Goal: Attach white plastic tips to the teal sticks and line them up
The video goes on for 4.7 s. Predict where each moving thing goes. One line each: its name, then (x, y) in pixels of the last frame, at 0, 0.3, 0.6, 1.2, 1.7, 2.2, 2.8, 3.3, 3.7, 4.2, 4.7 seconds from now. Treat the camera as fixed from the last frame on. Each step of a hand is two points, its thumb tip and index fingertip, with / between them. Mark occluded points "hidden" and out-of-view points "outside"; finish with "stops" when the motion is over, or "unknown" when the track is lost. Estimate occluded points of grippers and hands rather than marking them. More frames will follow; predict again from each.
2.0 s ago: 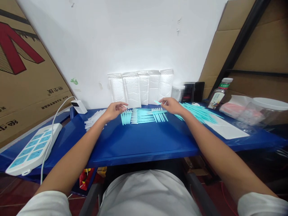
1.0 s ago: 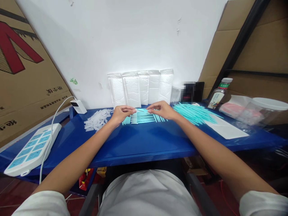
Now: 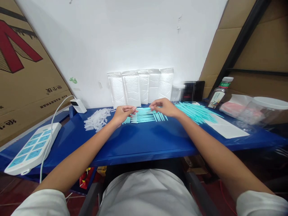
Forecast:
teal plastic stick: (147, 108) (157, 111) (157, 112) (156, 111) (156, 111) (157, 110) (159, 111) (159, 111) (159, 111) (159, 111) hidden
teal plastic stick: hidden hidden hidden hidden hidden hidden hidden hidden (173, 106) (168, 97) hidden
white plastic tip: (139, 108) (150, 112) (150, 112) hidden hidden hidden hidden hidden hidden hidden hidden
white plastic tip: hidden hidden hidden hidden hidden hidden hidden hidden hidden (110, 120) (134, 112)
left hand: (137, 108)/(137, 109) (135, 107)/(134, 108) (136, 107)/(135, 109) (137, 109)/(136, 111) (137, 110)/(136, 111) (138, 110)/(136, 112) (129, 109)/(128, 109) (109, 112)/(104, 111) (106, 121)/(105, 118) (112, 123)/(109, 121) (134, 114)/(133, 112)
right hand: (150, 109)/(150, 109) (160, 112)/(161, 111) (158, 114)/(160, 114) (158, 113)/(159, 113) (160, 109)/(158, 110) (163, 111)/(156, 111) (170, 106)/(166, 105) (174, 115)/(177, 114) (175, 110)/(178, 111) (169, 101)/(169, 101) unknown

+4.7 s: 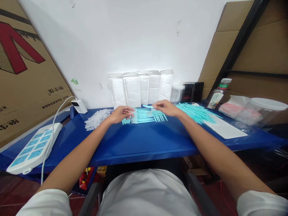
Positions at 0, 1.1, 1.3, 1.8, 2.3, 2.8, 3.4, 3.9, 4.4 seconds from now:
teal plastic stick: hidden (145, 113) (145, 113) (155, 113) (154, 115) (153, 115) (153, 116) hidden hidden
white plastic tip: (134, 112) (138, 114) (139, 114) (148, 113) hidden hidden hidden hidden hidden
left hand: (134, 115)/(133, 112) (139, 115)/(138, 115) (141, 116)/(139, 116) (137, 111)/(135, 114) (138, 112)/(135, 115) (138, 115)/(136, 116) (145, 125)/(147, 123) (145, 124)/(146, 123) (117, 108)/(115, 108)

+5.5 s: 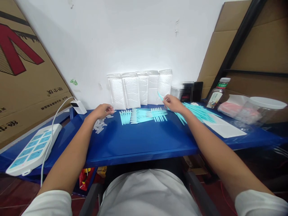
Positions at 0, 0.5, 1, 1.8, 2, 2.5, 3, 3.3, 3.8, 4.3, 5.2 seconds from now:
teal plastic stick: (162, 98) (149, 109) (147, 109) (144, 109) (154, 107) (155, 110) (155, 110) stops
white plastic tip: (114, 112) (134, 112) (135, 112) (137, 109) (147, 107) (148, 109) hidden hidden hidden hidden hidden
left hand: (116, 114)/(113, 113) (135, 113)/(134, 113) (136, 114)/(135, 113) (138, 110)/(136, 107) (136, 110)/(134, 107) (136, 111)/(134, 109) stops
right hand: (162, 102)/(163, 102) (149, 107)/(151, 110) (149, 108)/(150, 110) (148, 108)/(149, 110) (155, 105)/(156, 107) (155, 108)/(156, 109) (155, 109)/(155, 109) (166, 102)/(167, 103) (161, 113)/(163, 112) (159, 113)/(162, 113) (159, 109)/(161, 110)

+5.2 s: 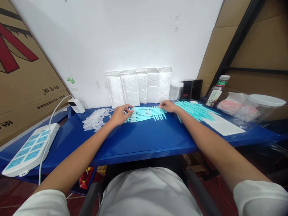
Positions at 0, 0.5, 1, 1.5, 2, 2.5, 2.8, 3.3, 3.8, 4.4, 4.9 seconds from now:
teal plastic stick: hidden hidden hidden (173, 102) (160, 105) (155, 106) (154, 105) (147, 108) (145, 109) (143, 110) (146, 112)
white plastic tip: hidden hidden hidden hidden hidden (116, 115) (128, 110) (135, 111) (137, 111) (136, 111) (137, 115)
left hand: (135, 111)/(134, 109) (134, 110)/(133, 108) (116, 106)/(114, 107) (110, 108)/(108, 108) (110, 118)/(112, 115) (117, 117)/(114, 116) (130, 112)/(128, 112) (137, 113)/(135, 113) (138, 114)/(136, 114) (135, 112)/(134, 113) (112, 110)/(114, 109)
right hand: (159, 107)/(160, 109) (168, 103)/(171, 103) (173, 111)/(176, 109) (171, 103)/(175, 104) (160, 103)/(160, 104) (155, 107)/(156, 105) (150, 109)/(153, 106) (147, 111)/(151, 110) (146, 113)/(149, 111) (143, 113)/(147, 112) (147, 109)/(147, 109)

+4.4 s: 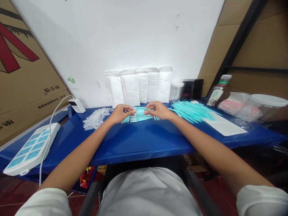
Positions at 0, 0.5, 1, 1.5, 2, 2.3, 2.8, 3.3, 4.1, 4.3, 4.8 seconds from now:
teal plastic stick: (144, 110) (146, 112) (145, 115) (145, 121) (144, 120) (144, 121) (144, 122) (143, 126) (142, 114) (140, 113) (133, 108)
white plastic tip: (136, 110) (137, 115) (138, 120) (139, 125) (136, 124) (138, 126) (138, 126) (137, 132) (130, 115) (128, 112) (124, 102)
white plastic tip: hidden hidden hidden (113, 112) (129, 107) (135, 109) (136, 110) (139, 114) hidden hidden hidden
left hand: (136, 111)/(134, 113) (113, 110)/(114, 109) (113, 112)/(112, 110) (116, 115)/(111, 116) (131, 108)/(129, 108) (136, 112)/(135, 111) (136, 112)/(135, 111) (140, 116)/(139, 116) (139, 115)/(136, 119) (136, 108)/(133, 113) (129, 101)/(125, 104)
right hand: (144, 113)/(147, 112) (147, 109)/(148, 109) (146, 111)/(148, 110) (146, 112)/(148, 112) (145, 110)/(147, 111) (145, 112)/(147, 112) (145, 113)/(148, 113) (144, 118)/(146, 118) (144, 108)/(148, 106) (144, 110)/(147, 110) (143, 110)/(147, 112)

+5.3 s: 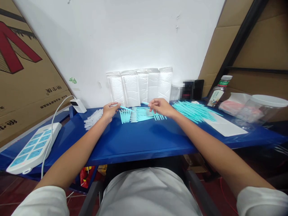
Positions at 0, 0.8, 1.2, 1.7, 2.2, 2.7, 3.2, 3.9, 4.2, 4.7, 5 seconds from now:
teal plastic stick: (122, 107) (121, 115) (121, 115) stops
teal plastic stick: (148, 104) (151, 100) (151, 100) (151, 101) (151, 101) (151, 101) (151, 101) (145, 108) stops
teal plastic stick: hidden hidden hidden hidden hidden hidden hidden hidden (140, 114) (133, 107) (137, 108)
left hand: (123, 103)/(119, 104) (123, 108)/(120, 108) (124, 109)/(120, 109) (124, 111)/(120, 112) (121, 115)/(118, 112) (120, 114)/(117, 114) (122, 112)/(119, 112) (137, 113)/(138, 107) (141, 116)/(142, 113) (127, 105)/(127, 107) (132, 108)/(131, 109)
right hand: (147, 105)/(150, 107) (149, 101)/(153, 104) (149, 102)/(152, 104) (149, 102)/(152, 104) (149, 102)/(152, 104) (149, 102)/(152, 105) (149, 103)/(152, 105) (145, 111)/(148, 113) (143, 114)/(146, 117) (146, 108)/(147, 110) (145, 110)/(147, 113)

